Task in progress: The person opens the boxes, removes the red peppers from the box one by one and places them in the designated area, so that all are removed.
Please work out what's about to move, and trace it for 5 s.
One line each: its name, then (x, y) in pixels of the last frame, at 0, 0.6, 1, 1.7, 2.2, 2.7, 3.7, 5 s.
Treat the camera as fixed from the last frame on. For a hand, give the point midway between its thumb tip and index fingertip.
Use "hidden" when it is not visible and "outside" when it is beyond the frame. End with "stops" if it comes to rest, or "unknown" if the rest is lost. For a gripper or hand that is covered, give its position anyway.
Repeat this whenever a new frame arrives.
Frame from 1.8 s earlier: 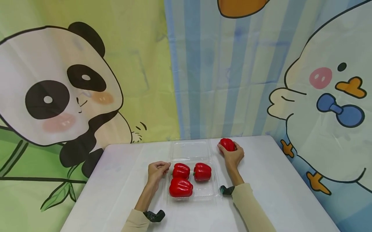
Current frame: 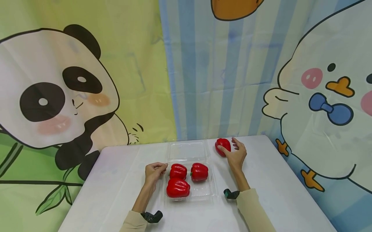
right hand: (226, 142) (221, 142) (218, 144) (213, 151) (208, 155) (205, 159) (199, 167) (197, 172)

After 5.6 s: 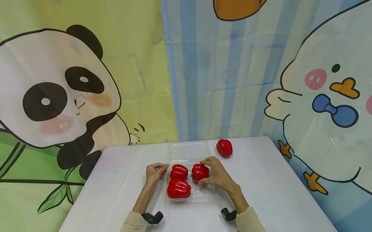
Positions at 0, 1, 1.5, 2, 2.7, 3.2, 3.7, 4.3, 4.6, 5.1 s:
red bell pepper: (201, 173) (201, 173) (201, 172) (200, 172) (201, 170) (203, 167) (204, 166) stops
right hand: (198, 174) (197, 174) (197, 174) (196, 174) (196, 170) (198, 168) (199, 166) (201, 165) stops

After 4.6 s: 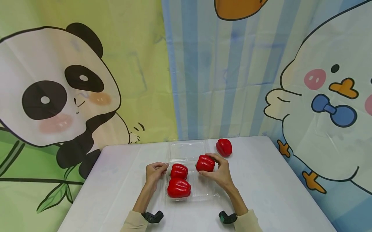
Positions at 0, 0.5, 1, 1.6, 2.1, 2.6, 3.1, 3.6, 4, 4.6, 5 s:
red bell pepper: (206, 164) (206, 164) (206, 164) (207, 163) (207, 163) (209, 163) (210, 162) (212, 161) (214, 160) (215, 159) (217, 159)
right hand: (202, 163) (202, 163) (202, 163) (203, 163) (204, 163) (205, 162) (207, 161) (208, 160) (210, 159) (213, 158) (214, 158)

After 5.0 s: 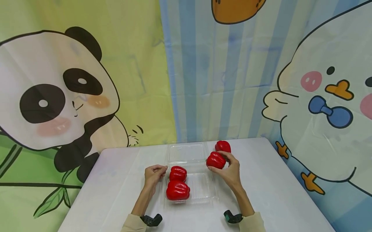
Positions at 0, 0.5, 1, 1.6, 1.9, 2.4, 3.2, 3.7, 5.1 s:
red bell pepper: (216, 160) (219, 160) (221, 160) (226, 160) (229, 160) (234, 160) (241, 156) (243, 155) (241, 149)
right hand: (213, 160) (216, 158) (219, 159) (224, 158) (227, 158) (233, 158) (240, 154) (243, 153) (242, 147)

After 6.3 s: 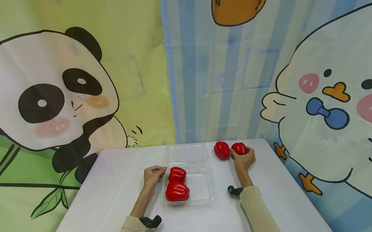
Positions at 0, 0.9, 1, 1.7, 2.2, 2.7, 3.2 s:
right hand: (239, 149) (242, 146) (242, 146) (232, 142) (222, 147) (213, 155) (206, 161)

